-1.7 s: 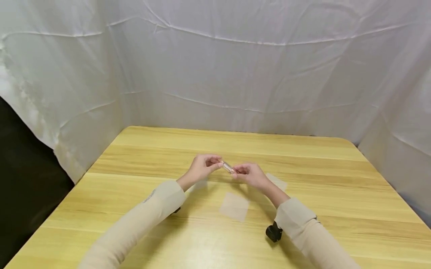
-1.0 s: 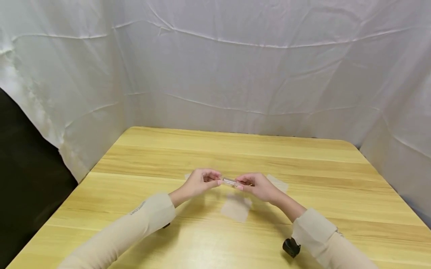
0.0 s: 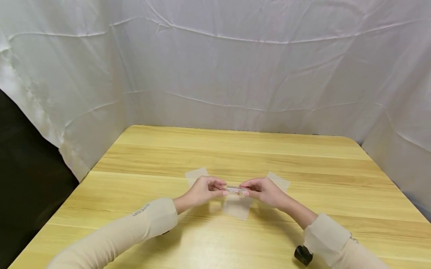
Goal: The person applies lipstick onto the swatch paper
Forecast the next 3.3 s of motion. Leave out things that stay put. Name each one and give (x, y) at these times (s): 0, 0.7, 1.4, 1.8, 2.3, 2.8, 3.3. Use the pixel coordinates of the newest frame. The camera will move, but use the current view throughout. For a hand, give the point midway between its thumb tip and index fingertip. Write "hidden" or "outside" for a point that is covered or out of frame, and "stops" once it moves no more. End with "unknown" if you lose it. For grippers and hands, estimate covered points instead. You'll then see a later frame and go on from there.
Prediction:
red lipstick in metallic tube: (236, 191) (237, 195) (239, 196) (241, 195) (242, 193) (244, 189) (248, 182)
clear lipstick cap: (230, 190) (232, 194) (233, 195) (229, 193) (227, 192) (225, 187) (225, 179)
right hand: (242, 190) (243, 196) (245, 198) (247, 196) (248, 195) (251, 191) (255, 187)

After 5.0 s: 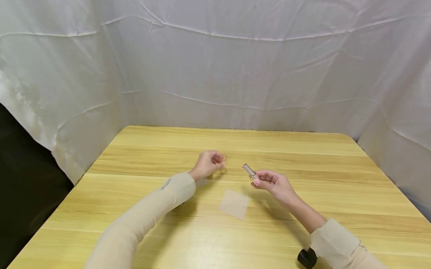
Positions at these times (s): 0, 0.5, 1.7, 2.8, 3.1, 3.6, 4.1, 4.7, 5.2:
red lipstick in metallic tube: (251, 173) (251, 173) (251, 174) (245, 176) (241, 177) (235, 180) (232, 182) stops
left hand: (225, 163) (226, 166) (226, 166) (224, 162) (225, 166) (231, 174) stops
right hand: (255, 179) (255, 179) (255, 181) (250, 182) (245, 185) (238, 188) (235, 189) stops

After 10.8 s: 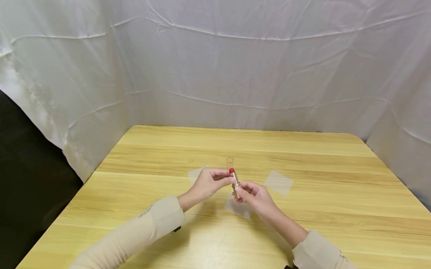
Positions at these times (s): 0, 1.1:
red lipstick in metallic tube: (235, 183) (228, 159)
left hand: (236, 178) (200, 163)
right hand: (236, 188) (230, 165)

